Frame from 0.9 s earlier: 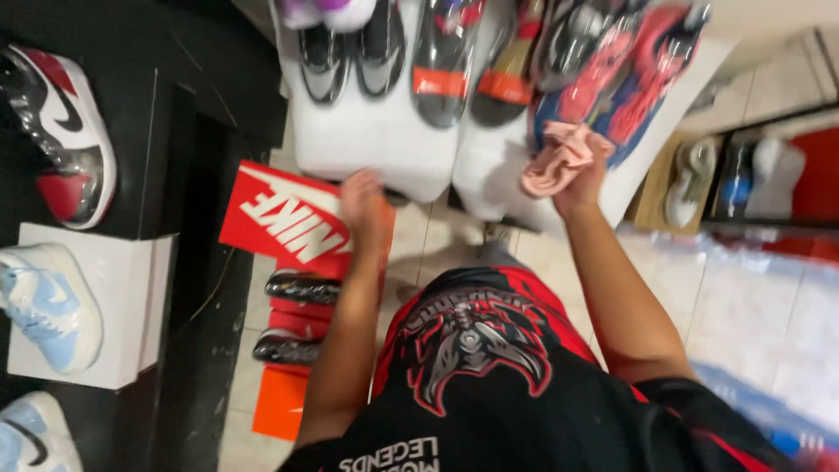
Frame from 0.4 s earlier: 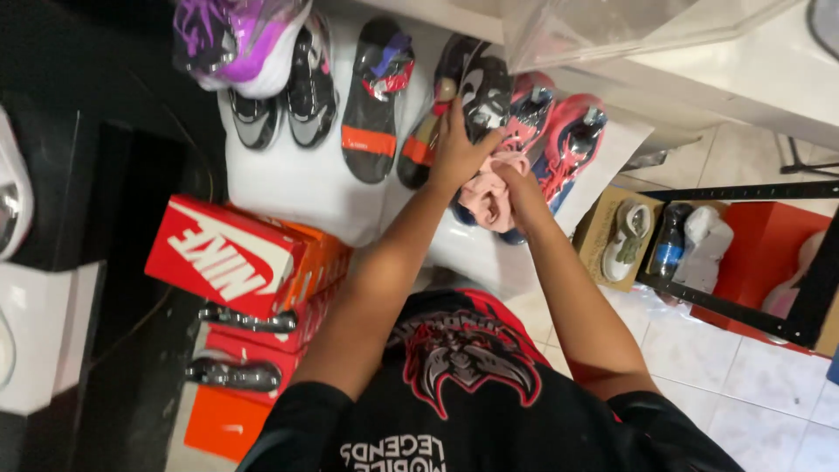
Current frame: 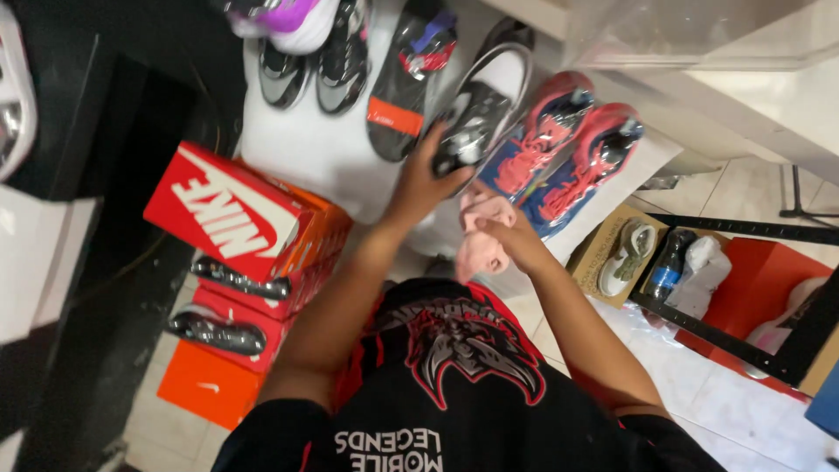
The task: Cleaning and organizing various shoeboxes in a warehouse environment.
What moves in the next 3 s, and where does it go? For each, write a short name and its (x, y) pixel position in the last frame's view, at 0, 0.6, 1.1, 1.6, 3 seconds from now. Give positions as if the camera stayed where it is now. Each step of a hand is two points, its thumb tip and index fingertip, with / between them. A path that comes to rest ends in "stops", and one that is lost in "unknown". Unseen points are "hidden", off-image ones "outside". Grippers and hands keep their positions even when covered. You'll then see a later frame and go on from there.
black and white sneaker: (481, 109) (205, 315) (158, 236) (194, 209) (204, 209)
pink cloth: (481, 236) (356, 253) (244, 275) (282, 259) (314, 229)
left hand: (472, 172)/(445, 122) (191, 345)/(211, 288) (114, 236)/(145, 220) (223, 206)/(169, 186) (206, 232)/(172, 222)
right hand: (470, 220)/(465, 203) (315, 243)/(303, 237) (233, 248)/(222, 265) (257, 259)/(266, 250) (293, 209)/(310, 197)

